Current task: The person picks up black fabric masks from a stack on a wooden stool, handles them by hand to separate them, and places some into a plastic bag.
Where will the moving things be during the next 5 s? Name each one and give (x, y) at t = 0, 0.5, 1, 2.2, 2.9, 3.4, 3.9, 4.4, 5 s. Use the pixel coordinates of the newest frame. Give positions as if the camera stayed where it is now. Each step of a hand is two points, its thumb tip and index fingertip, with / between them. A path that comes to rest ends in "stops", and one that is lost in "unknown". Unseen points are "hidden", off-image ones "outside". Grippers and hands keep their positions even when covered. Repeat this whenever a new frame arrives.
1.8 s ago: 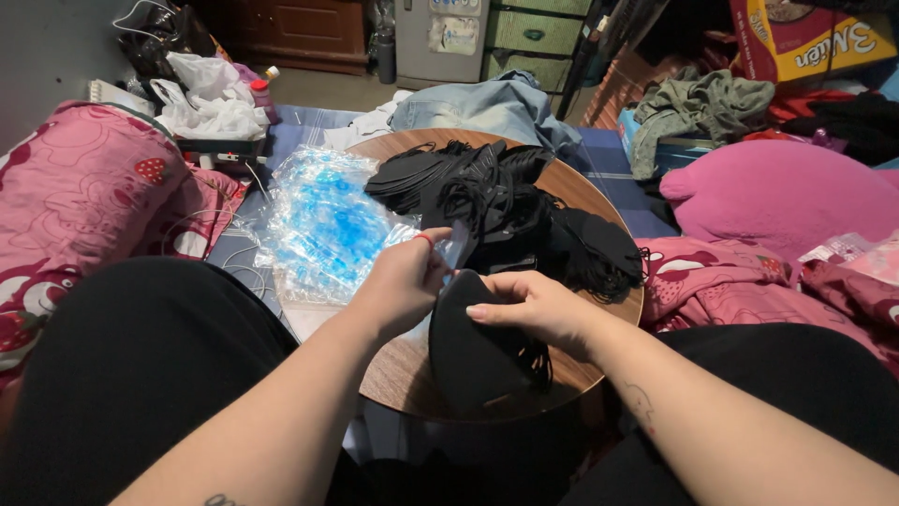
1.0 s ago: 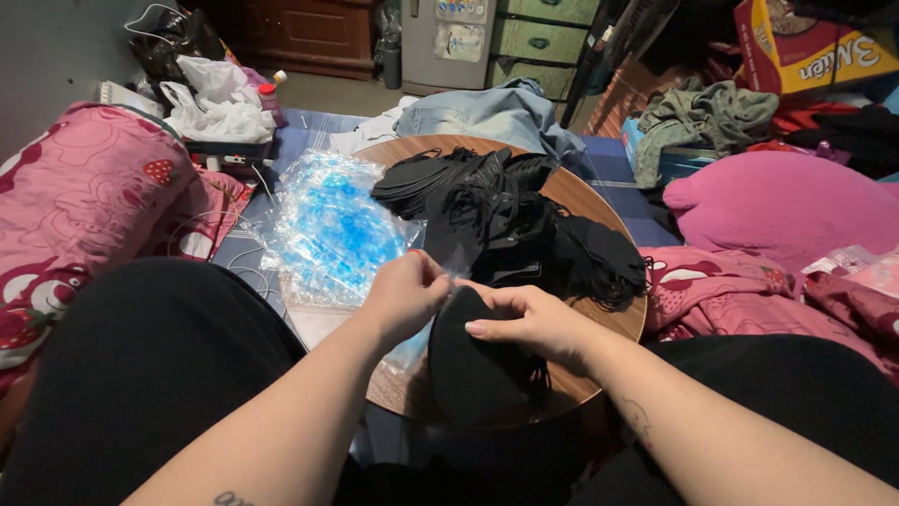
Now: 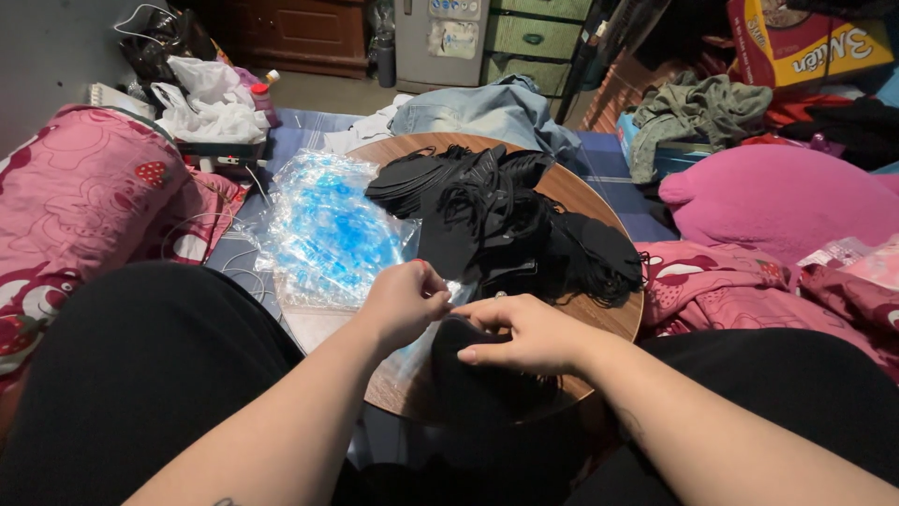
stack of black fabric masks: (482, 374) (490, 367) (490, 368) (495, 335) (439, 294) (485, 271) (485, 271) (468, 253) (445, 232)
clear plastic bag: (419, 346) (440, 337) (449, 291) (465, 303) (447, 284) (495, 262) (496, 265) (482, 247) (453, 223)
left hand: (442, 295)/(443, 297) (456, 299)/(456, 299) (469, 318)/(465, 317) (493, 284)/(489, 291) (564, 315)/(553, 310) (447, 211)/(425, 202) (474, 268)/(463, 271) (461, 246)/(451, 251) (427, 224)/(419, 230)
right hand: (461, 356)/(474, 354) (468, 336)/(483, 348) (472, 330)/(485, 338) (488, 297)/(495, 284) (490, 278)/(492, 269) (478, 249)/(493, 248) (477, 250)/(496, 253) (477, 272)/(489, 260) (528, 223)/(506, 222)

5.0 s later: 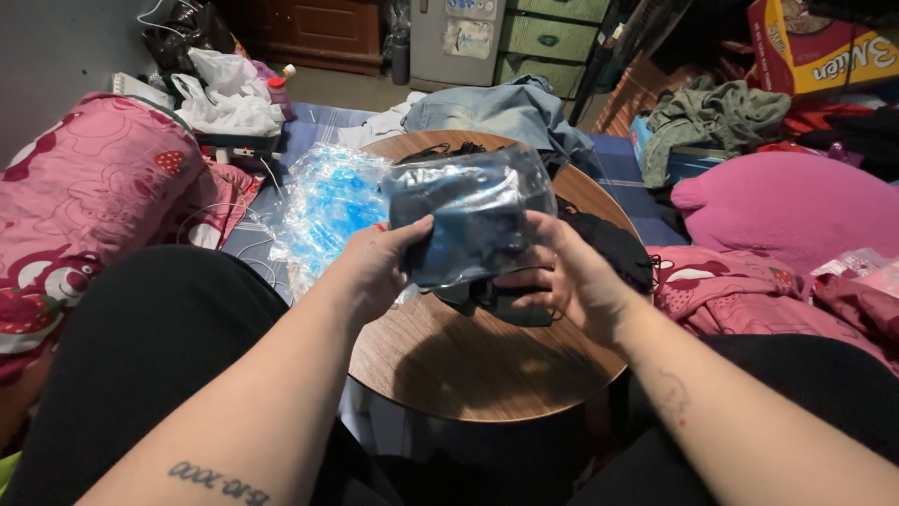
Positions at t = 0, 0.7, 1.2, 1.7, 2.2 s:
stack of black fabric masks: (461, 228) (462, 223) (475, 242) (485, 255) (448, 212)
clear plastic bag: (469, 219) (467, 214) (475, 233) (491, 247) (452, 205)
left hand: (444, 219)/(435, 225) (436, 216)/(424, 226) (447, 226)/(441, 232) (467, 246)/(462, 249) (432, 213)/(455, 232)
right hand: (545, 222)/(521, 221) (556, 211)/(535, 237) (564, 202)/(547, 226) (562, 209)/(558, 229) (490, 263)/(494, 254)

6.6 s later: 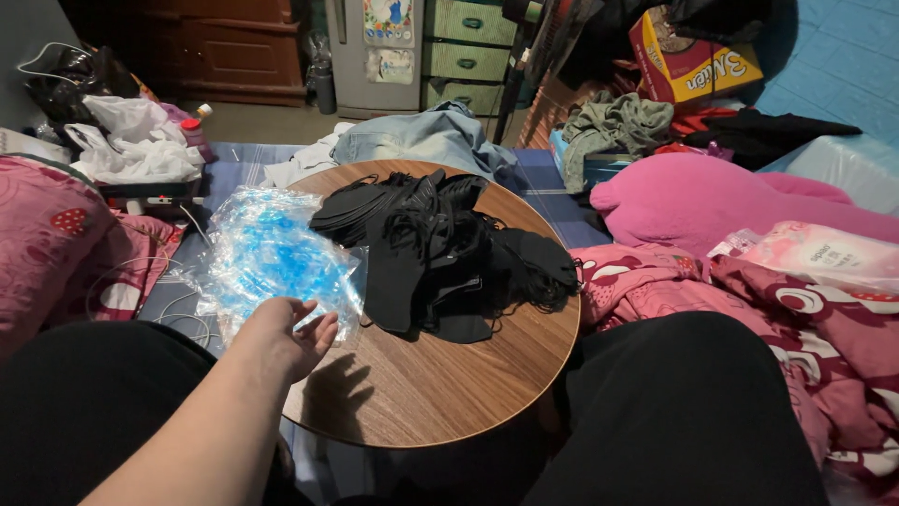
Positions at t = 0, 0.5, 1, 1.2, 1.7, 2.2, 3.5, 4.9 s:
large pile of black masks: (433, 260) (433, 260) (433, 260) (433, 260) (433, 260) (425, 256) (414, 300) (364, 305)
small pile of black masks: (534, 267) (534, 267) (534, 267) (534, 267) (534, 267) (534, 267) (534, 267) (502, 326)
left hand: (296, 307)/(315, 306) (300, 309)/(319, 306) (307, 307)/(323, 302) (309, 311)/(322, 303) (329, 307)/(338, 306) (337, 310)/(345, 310) (336, 320)/(350, 319) (323, 316)/(339, 318)

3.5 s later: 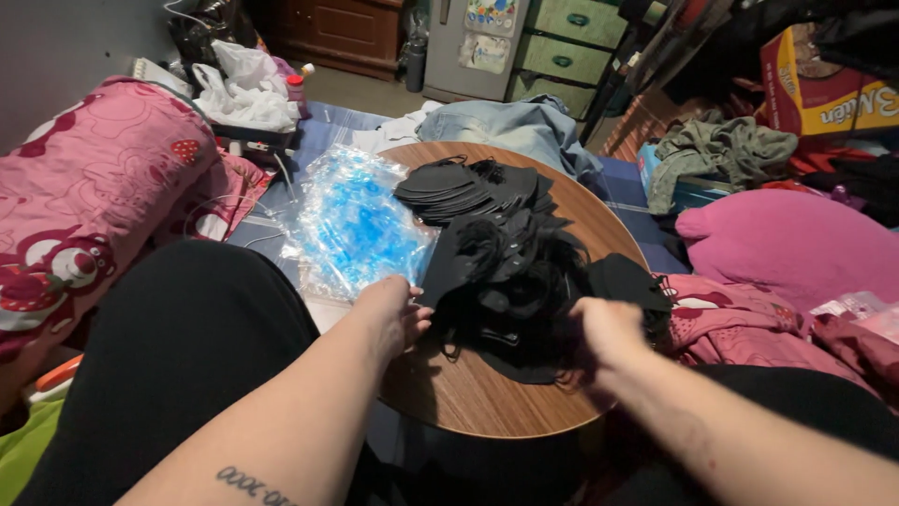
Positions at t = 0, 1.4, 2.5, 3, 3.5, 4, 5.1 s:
large pile of black masks: (506, 291) (542, 263) stops
small pile of black masks: (628, 290) (593, 338) (600, 357) stops
black fabric mask: hidden hidden (595, 316) (563, 306) (503, 317) (481, 299) (489, 323)
black fabric mask: hidden hidden hidden hidden hidden (594, 317) (561, 287)
left hand: (409, 294)/(421, 295) (398, 286)/(410, 292) (392, 277)/(405, 280) (442, 242)/(457, 266) (501, 252)/(475, 272) (472, 248)/(478, 265) (503, 283)/(493, 287)
right hand: (570, 315)/(583, 316) (588, 331)/(583, 294) (594, 312)/(593, 295) (578, 250)/(578, 233) (545, 258)/(537, 251) (580, 336)/(586, 288) (595, 241)/(596, 228)

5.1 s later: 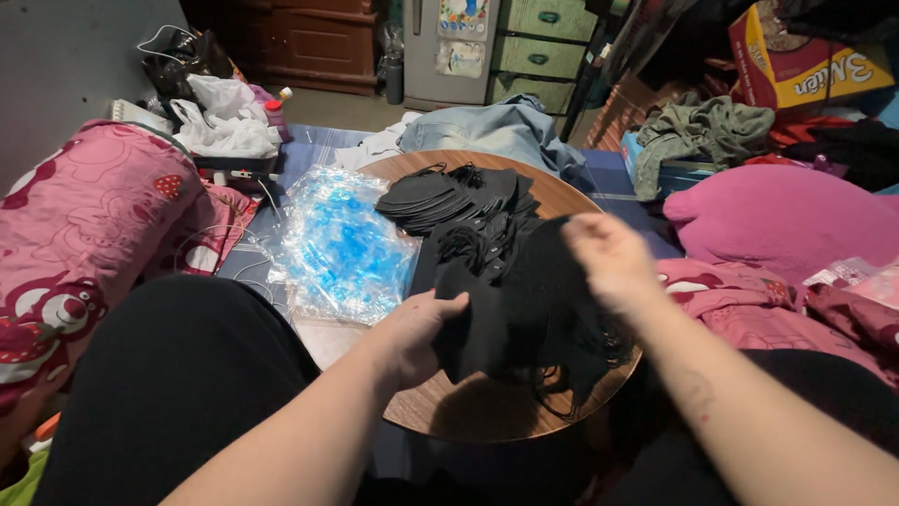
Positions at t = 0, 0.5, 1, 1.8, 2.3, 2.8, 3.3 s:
black fabric mask: (475, 326) (487, 342) (491, 345) (484, 326) (483, 325) (476, 322) hidden
black fabric mask: (545, 284) (501, 334) (505, 335) (492, 322) (491, 321) (484, 318) hidden
black fabric mask: hidden hidden hidden (589, 313) (585, 315) (605, 266) (499, 326)
left hand: (484, 286)/(477, 290) (485, 262)/(498, 301) (524, 304)/(511, 307) (499, 299)/(485, 303) (497, 297)/(481, 302) (489, 295)/(472, 296) (487, 307)/(480, 305)
right hand: (574, 236)/(574, 222) (493, 277)/(499, 272) (487, 279)/(496, 279) (579, 319)/(592, 289) (564, 297)/(571, 277) (647, 220)/(641, 222) (498, 271)/(500, 262)

